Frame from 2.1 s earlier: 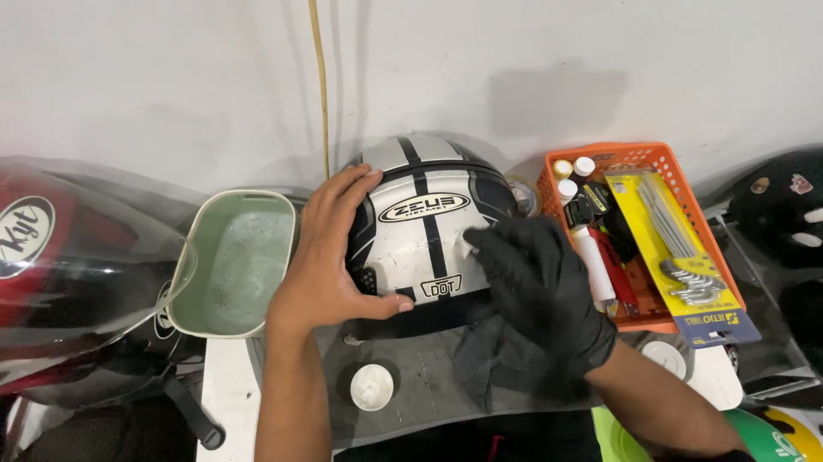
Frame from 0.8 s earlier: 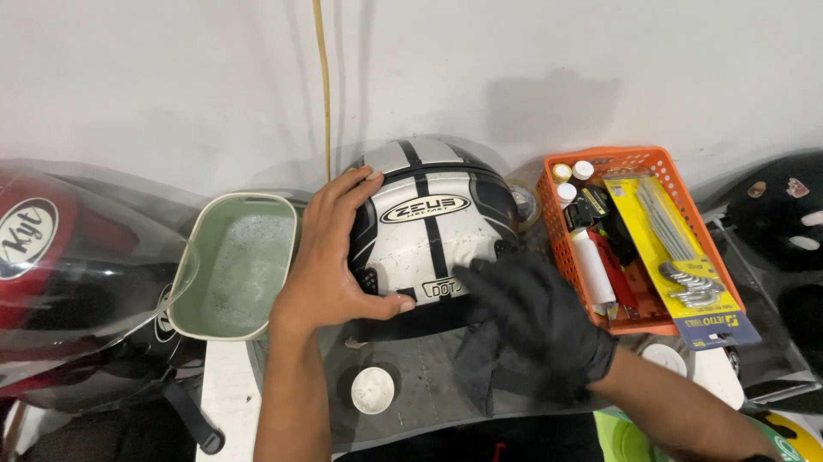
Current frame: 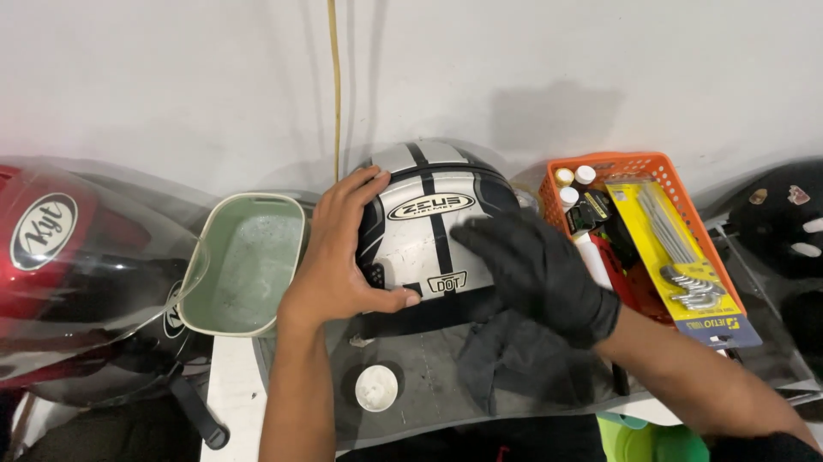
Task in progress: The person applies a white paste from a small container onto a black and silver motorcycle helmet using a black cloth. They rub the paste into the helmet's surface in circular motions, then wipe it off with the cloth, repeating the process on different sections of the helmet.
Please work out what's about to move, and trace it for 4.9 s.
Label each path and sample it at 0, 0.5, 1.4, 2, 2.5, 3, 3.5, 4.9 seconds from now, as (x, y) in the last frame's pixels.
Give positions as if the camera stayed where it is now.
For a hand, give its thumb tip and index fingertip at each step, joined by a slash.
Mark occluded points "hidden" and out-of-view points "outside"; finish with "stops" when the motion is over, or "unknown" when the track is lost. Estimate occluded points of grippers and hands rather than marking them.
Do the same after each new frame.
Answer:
small white paste container: (377, 388) (377, 388) (377, 388) (374, 389) (418, 395) (428, 393) (429, 392) (421, 400)
small white cloth wad: hidden (468, 212) (524, 295) (509, 356) (475, 404) (437, 401) (437, 407) (426, 412)
left hand: (418, 297)/(388, 178) (419, 296)/(389, 177) (406, 309)/(348, 205) (399, 402)/(371, 362) (433, 401)/(414, 364) (435, 388)/(420, 368) (422, 375)/(421, 367) (419, 388)/(413, 369)
right hand: (458, 291)/(461, 228) (459, 305)/(464, 218) (540, 296)/(529, 273) (526, 363)/(515, 342) (483, 413)/(474, 391) (445, 420)/(439, 398) (442, 418)/(434, 398) (431, 421)/(416, 404)

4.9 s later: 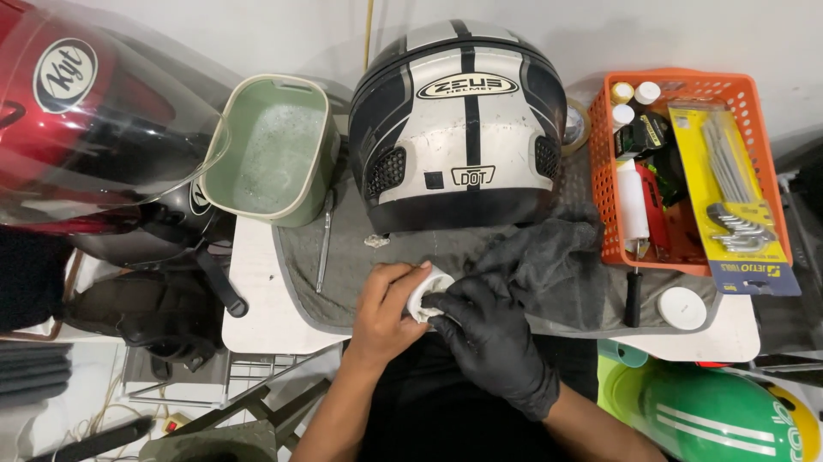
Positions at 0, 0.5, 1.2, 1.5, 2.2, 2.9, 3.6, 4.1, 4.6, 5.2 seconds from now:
small white paste container: (430, 294) (412, 287) (390, 274) stops
small white cloth wad: (433, 305) (468, 310) (527, 188) (514, 144) (506, 183) (519, 184) (514, 120) (510, 148) (519, 138) (511, 121)
left hand: (429, 286)/(426, 265) (429, 302)/(406, 254) (358, 276)/(325, 215) (388, 135)/(386, 77) (411, 90)/(422, 31) stops
right hand: (437, 315)/(425, 297) (483, 316)/(470, 300) (537, 213)/(528, 182) (519, 164)/(513, 124) (515, 208)/(501, 174) (533, 201)/(515, 171) (536, 131)/(515, 104) (524, 163)/(505, 126) (534, 157)/(523, 124) (522, 139)/(510, 111)

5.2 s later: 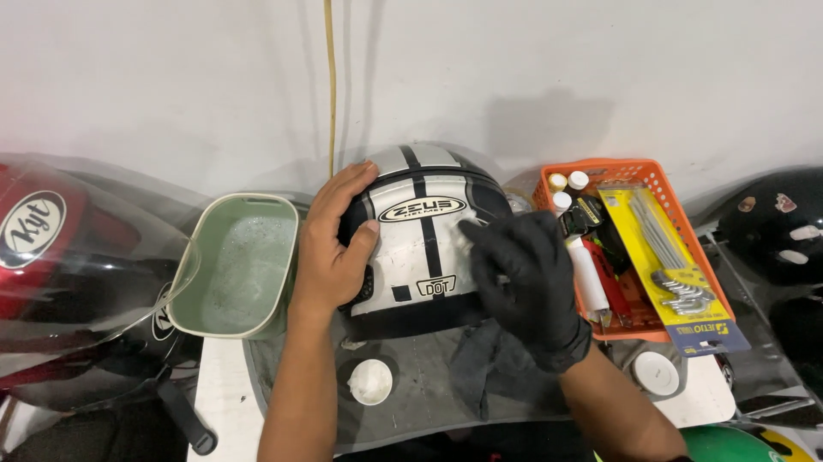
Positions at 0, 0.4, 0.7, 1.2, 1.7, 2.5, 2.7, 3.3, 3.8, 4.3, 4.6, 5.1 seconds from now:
small white cloth wad: (464, 235) (439, 241) (470, 232) hidden hidden hidden hidden hidden hidden hidden hidden (442, 278)
right hand: (476, 248)/(462, 228) (465, 251)/(444, 230) (483, 247)/(468, 226) (465, 261)/(445, 238) (458, 262)/(461, 242) (460, 266)/(466, 248) (478, 259)/(463, 239) (455, 261)/(435, 243) (449, 283)/(447, 265) (458, 289)/(437, 270) (449, 271)/(436, 255) (461, 292)/(456, 277)

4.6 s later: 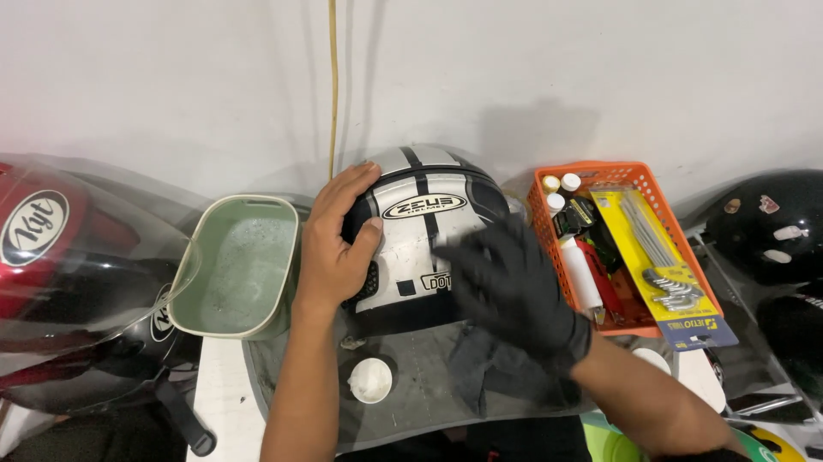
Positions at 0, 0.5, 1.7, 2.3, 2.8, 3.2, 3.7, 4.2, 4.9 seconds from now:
small white cloth wad: hidden (445, 275) hidden hidden hidden hidden (479, 223) (459, 228) (482, 232)
right hand: (452, 268)/(440, 252) (463, 288)/(459, 273) (461, 272)/(463, 250) (482, 280)/(462, 259) (469, 244)/(454, 221) (480, 250)/(467, 237) (493, 237)/(480, 215) (454, 268)/(463, 217) (508, 233)/(479, 217)

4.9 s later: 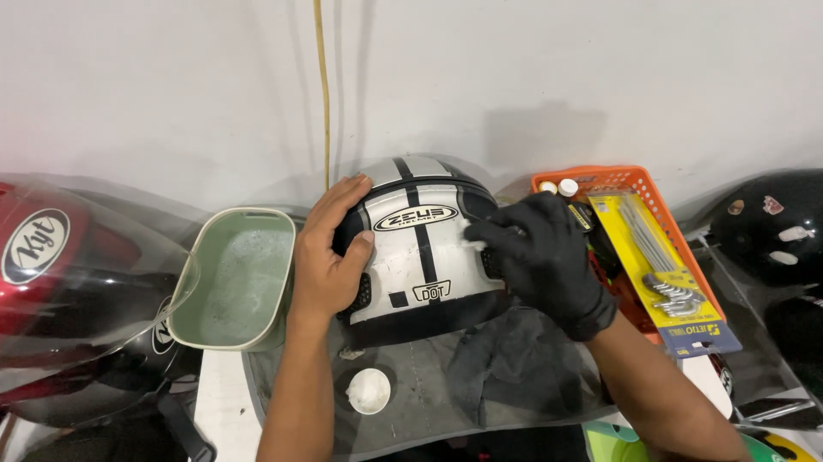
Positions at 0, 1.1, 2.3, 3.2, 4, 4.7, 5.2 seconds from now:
small white cloth wad: (473, 240) hidden hidden hidden hidden (458, 246) (454, 240)
left hand: (366, 232)/(370, 184) (364, 232)/(369, 187) (364, 232)/(368, 185) (364, 234)/(369, 185) (363, 231)/(367, 184) (341, 233)/(339, 188) (318, 268)/(320, 210)
right hand: (500, 240)/(470, 225) (480, 237)/(444, 229) (480, 241)/(453, 232) (482, 245)/(449, 227) (486, 247)/(452, 230) (471, 251)/(451, 231) (457, 248)/(449, 227)

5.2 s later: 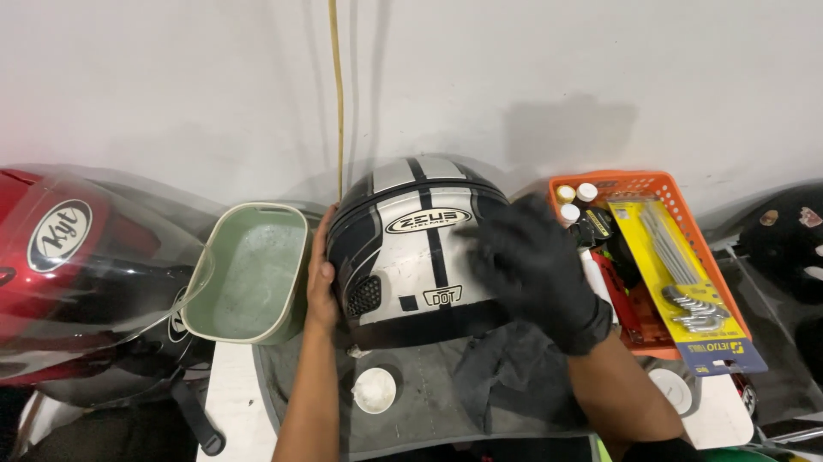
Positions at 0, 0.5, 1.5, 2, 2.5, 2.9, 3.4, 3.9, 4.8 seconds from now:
small white cloth wad: (463, 244) (459, 237) (472, 278) (447, 288) (466, 287) (488, 270) (489, 290) (510, 268) (531, 304)
left hand: (326, 265)/(331, 206) (326, 266)/(333, 209) (323, 281)/(328, 210) (326, 279)/(331, 210) (322, 279)/(329, 207) (320, 282)/(328, 210) (319, 279)/(326, 210) (317, 280)/(325, 215) (312, 271)/(344, 256)
right hand: (466, 252)/(459, 230) (468, 237)/(456, 226) (467, 285)/(462, 270) (454, 262)/(449, 244) (459, 294)/(458, 281) (492, 276)/(491, 269) (483, 298)/(489, 291) (514, 274)/(509, 268) (532, 299)/(541, 292)

